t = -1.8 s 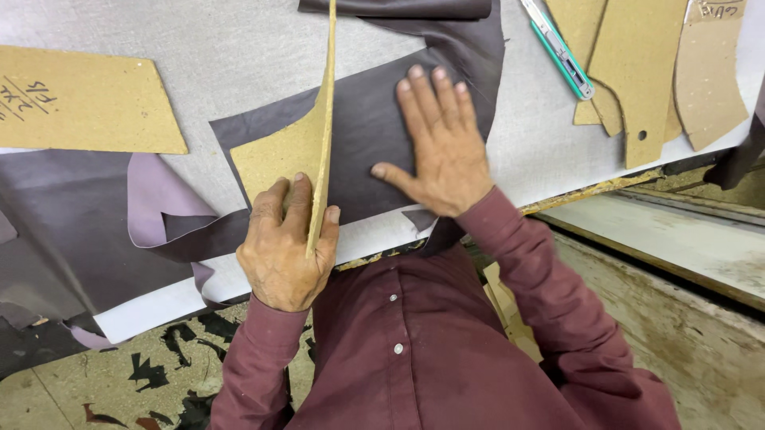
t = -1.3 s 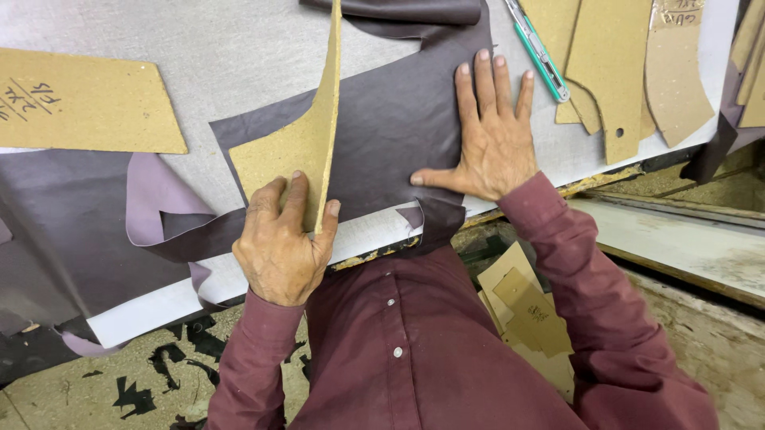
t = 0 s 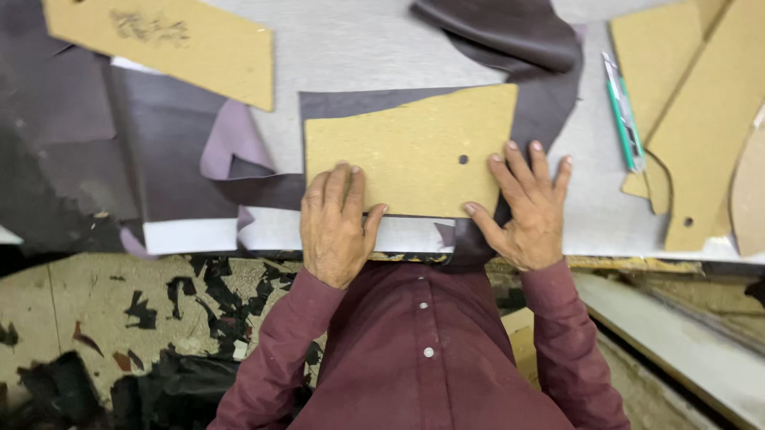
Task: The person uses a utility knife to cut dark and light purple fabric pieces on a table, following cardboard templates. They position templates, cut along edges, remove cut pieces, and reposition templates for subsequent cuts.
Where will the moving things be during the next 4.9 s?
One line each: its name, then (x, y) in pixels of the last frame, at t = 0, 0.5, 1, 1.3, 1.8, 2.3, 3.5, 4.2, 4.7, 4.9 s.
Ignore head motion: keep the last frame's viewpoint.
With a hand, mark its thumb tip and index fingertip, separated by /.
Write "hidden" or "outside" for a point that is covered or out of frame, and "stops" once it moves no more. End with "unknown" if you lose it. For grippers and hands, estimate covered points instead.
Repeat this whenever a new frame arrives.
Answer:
green utility knife: (623, 113) (623, 113) (623, 113) (623, 113) (623, 113) (623, 113) (623, 113) (631, 101) (556, 224) (406, 223)
left hand: (379, 206)/(351, 170) (323, 216)/(315, 203) stops
right hand: (467, 205)/(492, 157) (466, 215)/(493, 170) (467, 214)/(494, 169) (465, 221)/(493, 173) (486, 228)/(495, 204) (483, 234)/(492, 209) (601, 178)/(638, 150) (630, 120)/(639, 101) (551, 223)/(554, 207) (425, 232)/(411, 214)

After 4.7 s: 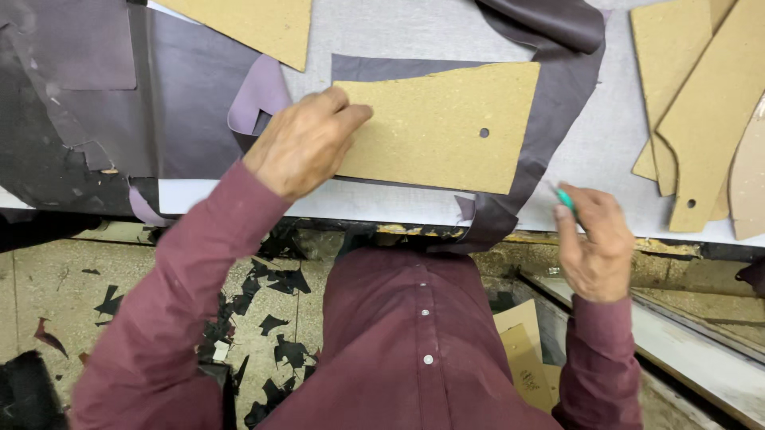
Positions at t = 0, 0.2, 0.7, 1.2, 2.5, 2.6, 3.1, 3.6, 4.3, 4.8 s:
green utility knife: (565, 201) (416, 193) (517, 199) (616, 205) (575, 191) (555, 151) (395, 79) (512, 58) (611, 72) (646, 130)
left hand: (347, 128)/(368, 107) (371, 123)/(425, 106) (378, 139)/(441, 114) (368, 136)/(431, 114) (470, 148)/(505, 86) (467, 153)/(479, 96) (460, 194)/(448, 158) (454, 193)/(443, 135) (446, 195)/(432, 135) (425, 169)/(436, 124)
right hand: (558, 202)/(562, 185) (433, 207)/(421, 185) (354, 201)/(338, 172) (573, 217)/(561, 193) (554, 196)/(562, 182) (531, 152)/(537, 136) (370, 91)/(345, 67) (481, 91)/(458, 67) (571, 92)/(553, 67) (626, 126)/(635, 117)

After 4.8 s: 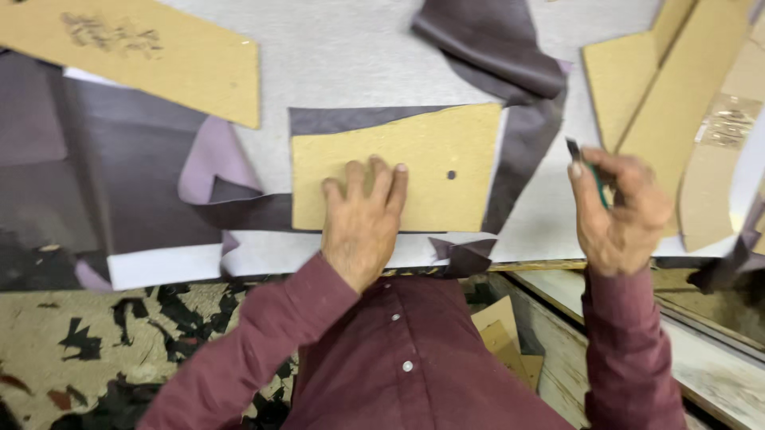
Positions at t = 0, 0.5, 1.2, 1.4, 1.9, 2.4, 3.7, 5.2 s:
green utility knife: (592, 177) (311, 222) (369, 288) (432, 274) (510, 269) (588, 284) (560, 210) (604, 213)
tapered yellow cardboard template with hole: (397, 173) (397, 173) (397, 173) (392, 172) (422, 178) (607, 176) (549, 116) (536, 107)
dark purple tapered fabric panel: hidden hidden hidden hidden (368, 131) (401, 164) (349, 142) (322, 160)
irregular dark purple fabric remnant: (496, 50) (496, 50) (496, 50) (496, 50) (496, 50) (496, 50) (485, 25) (477, 6)
left hand: (389, 209)/(396, 165) (371, 162)/(426, 143) (386, 160)/(427, 135) (348, 168)/(385, 124) (341, 243)/(318, 180) (325, 178)/(300, 179) (260, 154)/(243, 156) (233, 201)/(231, 195)
right hand: (574, 167)/(582, 159) (300, 204)/(307, 192) (356, 285)/(363, 268) (419, 258)/(443, 242) (501, 225)/(516, 212) (632, 243)/(634, 250) (528, 196)/(540, 189) (583, 163)/(612, 163)

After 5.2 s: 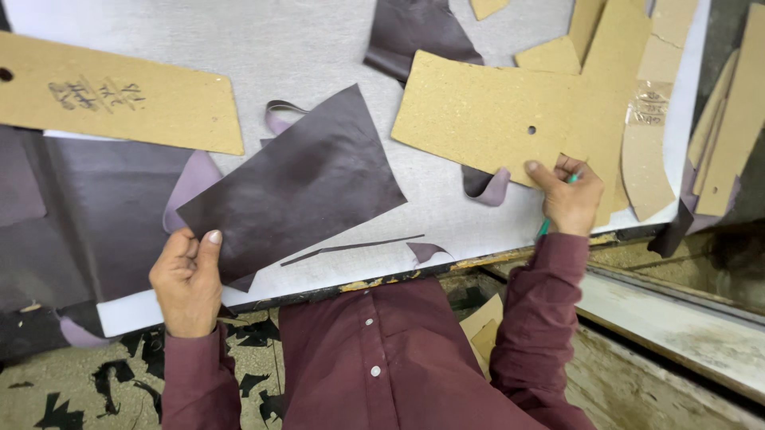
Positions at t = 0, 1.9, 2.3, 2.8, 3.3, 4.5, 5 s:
green utility knife: (559, 201) (445, 185) (443, 193) (506, 169) (568, 206) (575, 161) (504, 246)
tapered yellow cardboard template with hole: (484, 116) outside outside stops
dark purple tapered fabric panel: (296, 185) hidden outside stops
irregular dark purple fabric remnant: (418, 36) (449, 79) (451, 87) (434, 73) (443, 100) (403, 158) (407, 166)
left hand: (215, 235)/(213, 230) outside (137, 121)/(131, 84) (369, 106)/(328, 66) (392, 16)/outside (449, 224)/(403, 151) (385, 205)/(338, 137)
right hand: (533, 159)/(557, 155) (417, 175)/(427, 180) (418, 185)/(428, 180) (475, 169)/(510, 152) (543, 195)/(549, 186) (555, 147)/(564, 141) (451, 199)/(478, 158)

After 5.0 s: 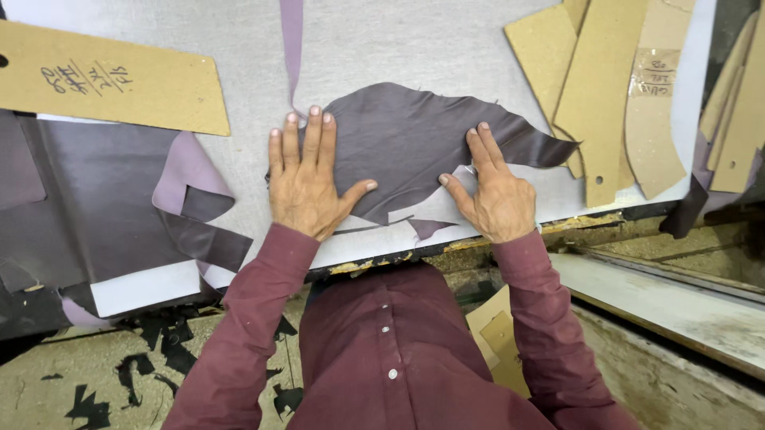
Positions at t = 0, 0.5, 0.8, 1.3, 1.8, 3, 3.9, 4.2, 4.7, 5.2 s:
green utility knife: (501, 225) (427, 314) (447, 274) (535, 100) (536, 116) (537, 114) (496, 69) (506, 63) (493, 57) (492, 170)
quarter-circle beige cardboard template: outside outside outside outside outside outside (444, 50) (440, 49) (442, 48) (429, 96)
left hand: (379, 186)/(331, 117) (365, 240)/(330, 173) (383, 243)/(357, 179) outside outside (393, 36)/(385, 47) (451, 241)/(404, 178) (397, 212)/(354, 147) (372, 245)/(327, 188) (348, 219)/(333, 190)
right hand: (446, 179)/(473, 135) (408, 284)/(400, 275) (423, 270)/(422, 256) (514, 113)/(552, 66) (510, 123)/(546, 76) (513, 115)/(545, 77) (460, 85)/(498, 68) (463, 66)/(491, 60) (434, 69)/(497, 53) (464, 138)/(471, 145)

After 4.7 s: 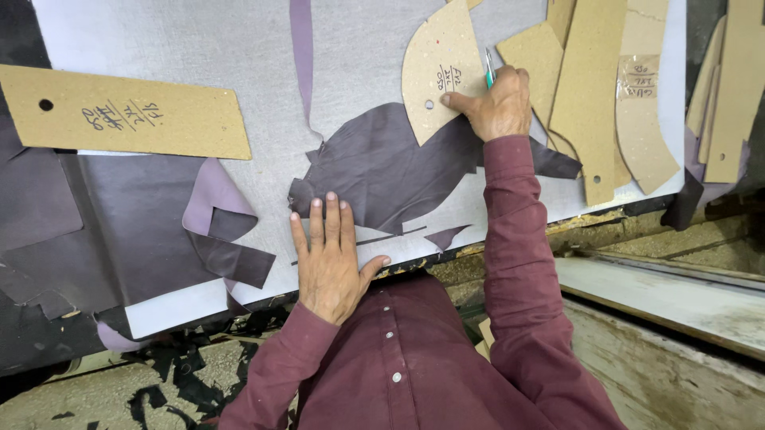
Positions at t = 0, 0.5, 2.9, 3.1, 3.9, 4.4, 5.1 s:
green utility knife: (489, 74) (497, 176) (459, 163) (513, 192) (443, 166) (460, 175) (486, 189)
irregular dark purple fabric remnant: (388, 167) (388, 167) (394, 167) (397, 175) (384, 170) (393, 168) (424, 170)
quarter-circle beige cardboard template: (441, 69) (433, 113) hidden (359, 169) (346, 171) (379, 169) (402, 165)
left hand: (387, 256)/(342, 204) (364, 231)/(348, 206) unknown
right hand: (435, 89)/(491, 70) (468, 149)/(475, 154) (462, 173)/(471, 163) (503, 189)/(508, 182) (449, 165)/(451, 155) (472, 177)/(477, 137) (481, 180)/(484, 162)

